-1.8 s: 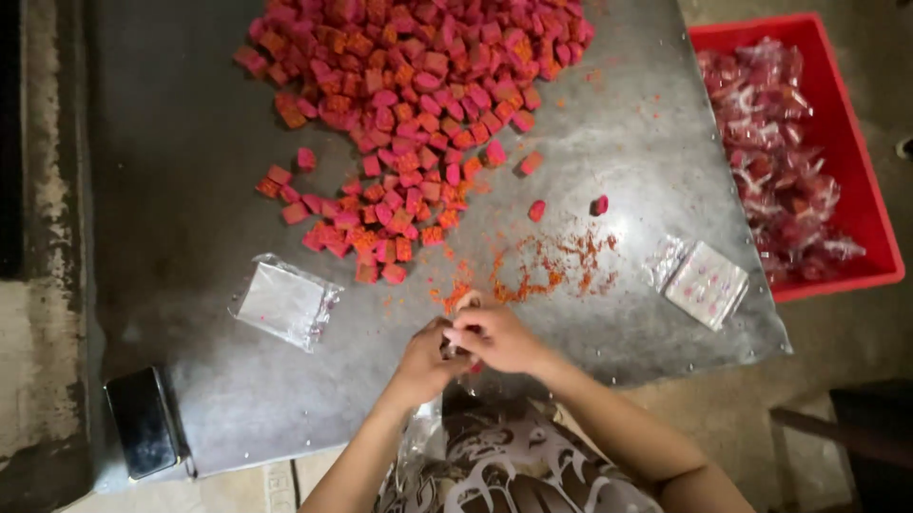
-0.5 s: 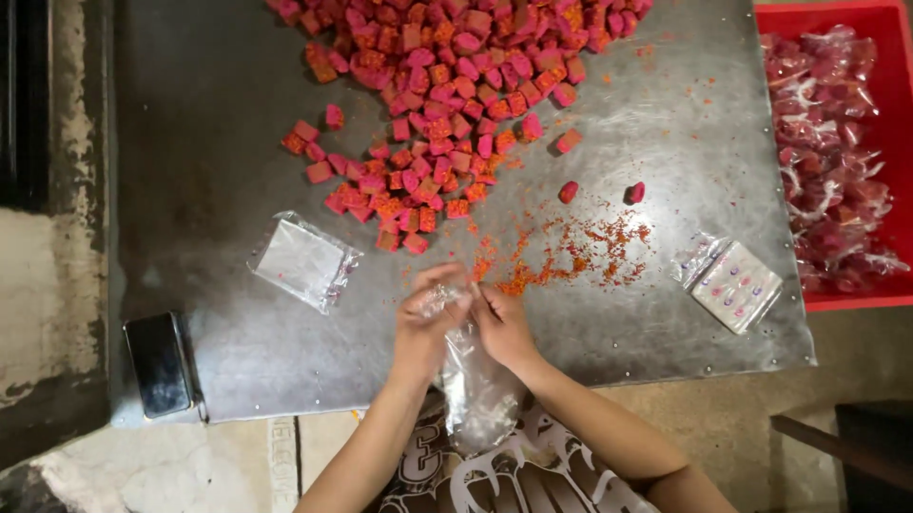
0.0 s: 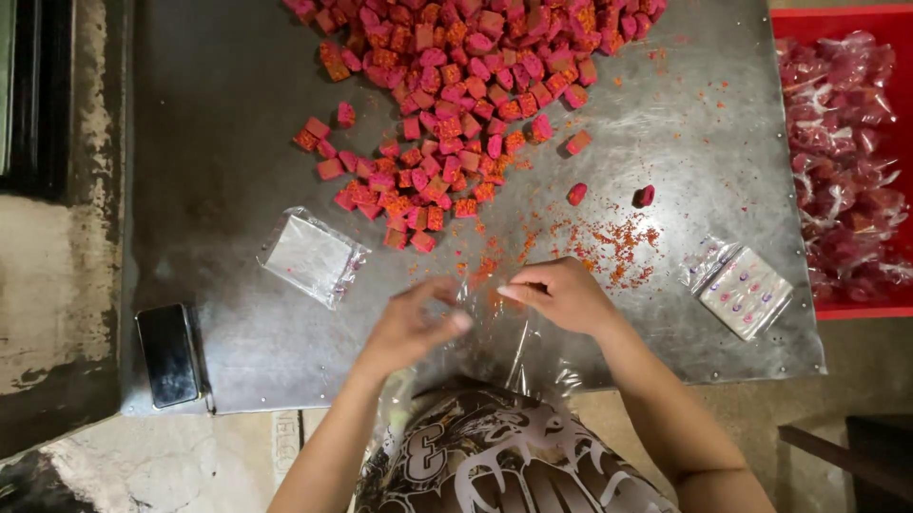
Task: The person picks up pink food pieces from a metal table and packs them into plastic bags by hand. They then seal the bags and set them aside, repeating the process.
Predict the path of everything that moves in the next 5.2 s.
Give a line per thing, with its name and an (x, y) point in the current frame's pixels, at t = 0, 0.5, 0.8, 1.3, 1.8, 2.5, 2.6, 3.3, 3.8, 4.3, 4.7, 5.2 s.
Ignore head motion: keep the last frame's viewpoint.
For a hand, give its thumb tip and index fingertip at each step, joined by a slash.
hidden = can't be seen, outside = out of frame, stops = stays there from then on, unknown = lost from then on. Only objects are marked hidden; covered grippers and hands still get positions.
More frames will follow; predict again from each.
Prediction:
bunch of empty clear plastic bags: (399, 396) (417, 400) (422, 394) (416, 381) (363, 397) (356, 416) (356, 416) (392, 391) (382, 384) (394, 407) (383, 395) (389, 410)
clear plastic bag: (511, 342) (497, 325) (488, 311) (459, 300) (434, 317) (391, 327) (393, 327) (426, 295) (451, 298) (452, 291) (473, 329) (459, 354)
handful of pink food pieces: hidden hidden hidden hidden hidden (439, 176) (444, 178) (459, 281) (471, 298) (446, 288) (481, 344) (458, 360)
left hand: (450, 309)/(446, 290) (472, 317)/(464, 319) (469, 314)/(464, 311) (424, 295)/(423, 295) (441, 353)/(450, 309) (368, 340)/(369, 297) (370, 340)/(371, 296) (418, 307)/(414, 261) (443, 322)/(457, 261) (445, 308)/(441, 259) (448, 347)/(450, 310) (450, 343)/(456, 337)
right hand: (507, 292)/(514, 291) (501, 289)/(506, 288) (490, 274)/(491, 271) (472, 300)/(468, 280) (445, 359)/(436, 336) (455, 200)/(411, 183) (453, 196)/(412, 182) (489, 280)/(458, 252) (485, 289)/(467, 271) (463, 320)/(463, 301) (478, 310)/(489, 305) (485, 330)/(480, 334)

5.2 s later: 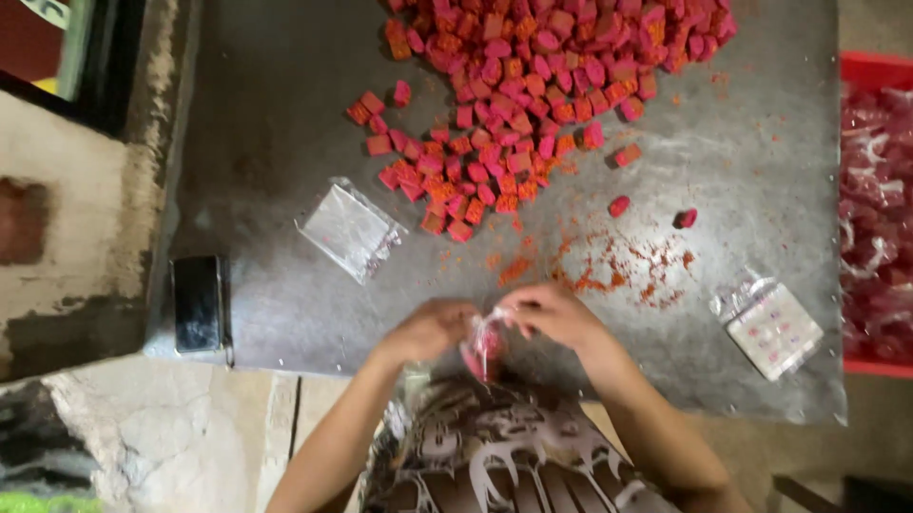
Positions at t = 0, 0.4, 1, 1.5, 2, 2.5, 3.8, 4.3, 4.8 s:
bunch of empty clear plastic bags: (409, 390) (435, 393) (423, 392) (443, 370) (407, 335) (461, 366) (444, 366) (444, 375) (443, 376)
clear plastic bag: (484, 346) (499, 325) (476, 364) (487, 313) (519, 329) hidden hidden hidden hidden
handful of pink food pieces: (482, 352) (499, 328) (479, 370) (499, 350) (519, 331) hidden hidden hidden hidden
left hand: (477, 334)/(483, 329) (461, 323)/(470, 330) (475, 336)/(486, 291) (493, 311)/(490, 292) (519, 319)/(517, 309) (503, 312)/(487, 301) (460, 296)/(462, 282) (485, 314)/(479, 319) (488, 302)/(482, 309)
right hand: (514, 326)/(507, 330) (520, 327)/(507, 323) (476, 325)/(472, 320) (490, 294)/(491, 294) (539, 288)/(525, 285) (691, 256)/(690, 230) (533, 293)/(523, 278) (533, 293)/(521, 276) (525, 278)/(537, 290)

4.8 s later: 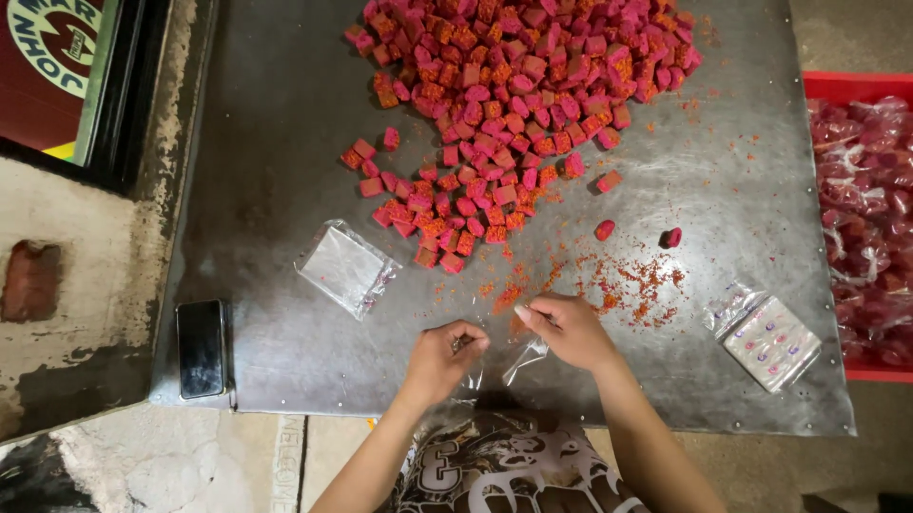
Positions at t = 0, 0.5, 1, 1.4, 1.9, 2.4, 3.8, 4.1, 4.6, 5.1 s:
bunch of empty clear plastic bags: (445, 416) (450, 415) (421, 392) (400, 376) hidden hidden hidden hidden hidden hidden
clear plastic bag: (506, 356) (507, 365) (482, 321) (492, 323) (474, 326) (434, 337) (461, 343) (453, 340) (482, 298) (471, 316)
handful of pink food pieces: hidden hidden hidden hidden hidden (527, 183) (533, 199) (535, 205) (503, 339) (477, 331)
left hand: (486, 339)/(481, 346) (496, 355)/(496, 357) (465, 336)/(456, 338) (462, 349)/(479, 340) (484, 376)/(489, 359) (412, 353)/(418, 316) (434, 358)/(447, 322) (423, 353)/(438, 318) (460, 348)/(482, 304) (470, 348)/(470, 289)
right hand: (520, 314)/(534, 324) (509, 311)/(521, 314) (503, 320)/(498, 326) (507, 315)/(505, 282) (467, 379)/(459, 344) (492, 198)/(505, 175) (515, 220)/(508, 197) (535, 186)/(518, 186) (515, 308)/(487, 317) (506, 313)/(481, 308)

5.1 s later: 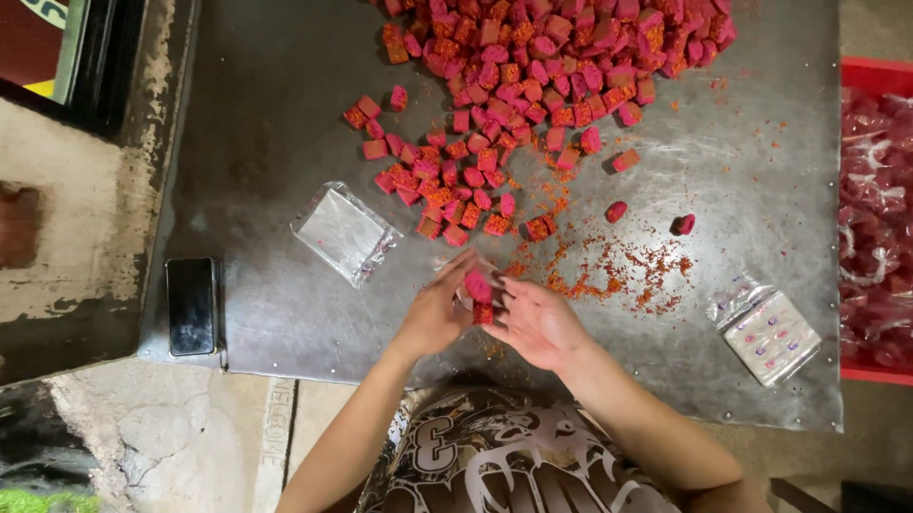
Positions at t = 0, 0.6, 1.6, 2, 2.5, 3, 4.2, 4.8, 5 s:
bunch of empty clear plastic bags: hidden hidden (388, 321) (439, 372) (482, 390) (431, 378) hidden (508, 358) (511, 355)
clear plastic bag: (474, 281) (465, 281) (497, 299) (499, 306) (516, 313) (481, 355) (515, 357) hidden hidden
handful of pink food pieces: (479, 296) (459, 284) (497, 302) (502, 307) (514, 316) (481, 356) (512, 358) hidden hidden
left hand: (470, 313)/(475, 253) (446, 296)/(453, 252) (478, 315)/(482, 300) (473, 321)/(483, 317) (458, 335)/(466, 340) (464, 335)/(464, 331) (503, 332)/(507, 324) (492, 278)/(473, 300) (500, 281)/(481, 278)
right hand: (511, 280)/(484, 273) (481, 308)/(478, 296) (506, 280)/(505, 279) (528, 304)/(517, 305) (526, 320)/(506, 308) (502, 341)/(500, 339) (507, 316)/(496, 318) (661, 287)/(663, 249) (514, 319)/(524, 304)

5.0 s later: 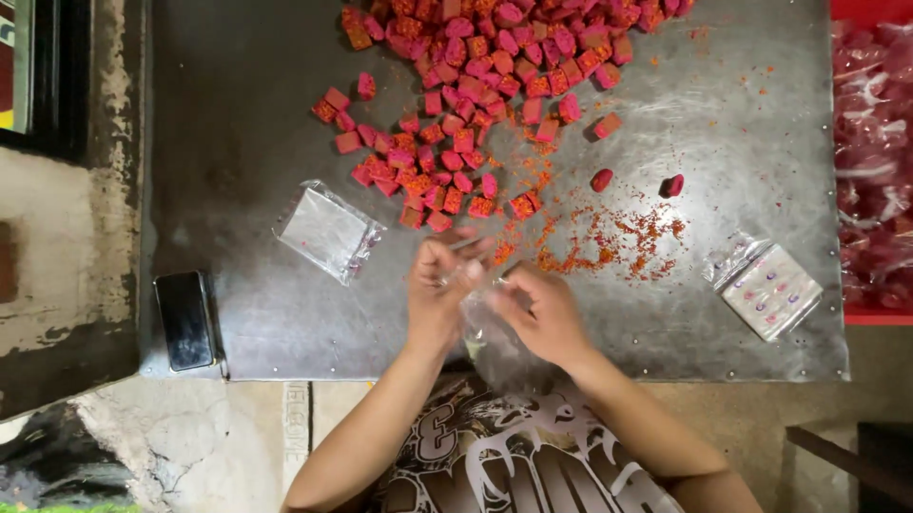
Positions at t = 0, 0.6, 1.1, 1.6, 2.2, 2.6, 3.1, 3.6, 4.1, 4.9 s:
bunch of empty clear plastic bags: (499, 342) (424, 367) (401, 360) (400, 352) (399, 342) (398, 335) hidden hidden hidden hidden
clear plastic bag: hidden (506, 320) (512, 324) (495, 313) (451, 273) (479, 273) (460, 313) (408, 302) (417, 301) (460, 263)
handful of pink food pieces: hidden hidden hidden hidden hidden hidden hidden (485, 194) (474, 208) (493, 295)
left hand: (480, 269)/(460, 267) (447, 294)/(454, 282) (479, 308)/(472, 312) (476, 303)/(472, 303) (460, 306)/(444, 311) (454, 317)/(464, 313) (472, 341)/(485, 300) (389, 324)/(395, 279) (398, 326)/(406, 280) (456, 302)/(465, 252)
right hand: (501, 304)/(510, 288) (524, 275)/(513, 263) (520, 285)/(511, 276) (514, 281)/(518, 285) (485, 290)/(482, 292) (494, 279)/(489, 244) (470, 349)/(455, 323) (474, 209)/(473, 181) (458, 225)/(464, 200) (502, 261)/(474, 264)

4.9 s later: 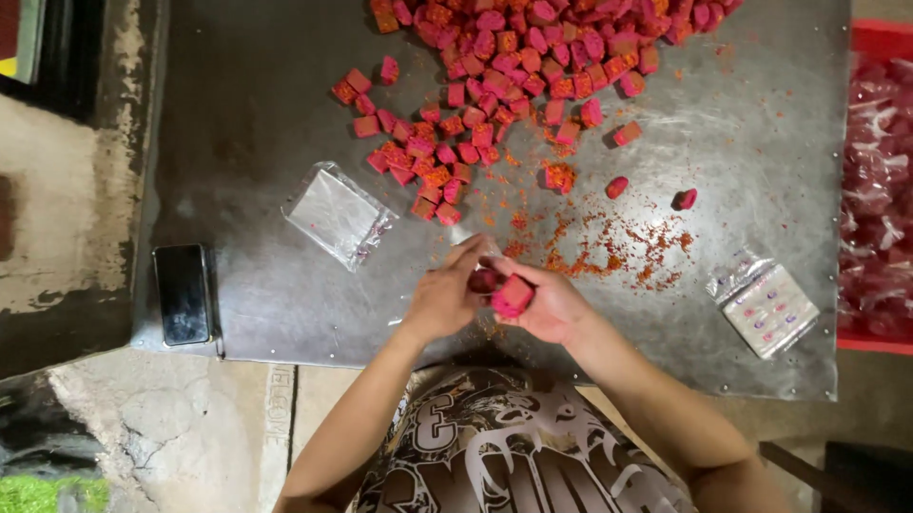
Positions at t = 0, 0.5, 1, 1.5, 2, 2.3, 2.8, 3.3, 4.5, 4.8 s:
bunch of empty clear plastic bags: hidden hidden hidden hidden hidden (434, 339) (412, 331) (392, 324) (483, 324) (481, 310)
clear plastic bag: (474, 256) (478, 272) (489, 280) (497, 314) (478, 276) (498, 249) (472, 333) (482, 315) hidden hidden
handful of pink food pieces: (504, 291) (472, 270) (489, 275) (496, 328) (477, 267) (497, 249) (472, 336) hidden hidden hidden
left hand: (466, 295)/(479, 245) (460, 296)/(475, 250) (460, 293)/(470, 282) (472, 314)/(485, 280) (473, 309)/(480, 308) (458, 285)/(462, 296) (469, 310)/(478, 291) (467, 298)/(472, 288) (457, 247)/(468, 249) (481, 264)/(471, 245)
right hand: (516, 258)/(487, 259) (486, 304)/(486, 284) (516, 281)/(513, 274) (508, 285)/(512, 279) (511, 296)/(502, 295) (524, 282)/(514, 283) (481, 308)/(480, 306) (480, 292)/(472, 290) (526, 309)/(538, 271) (504, 269)/(507, 288)

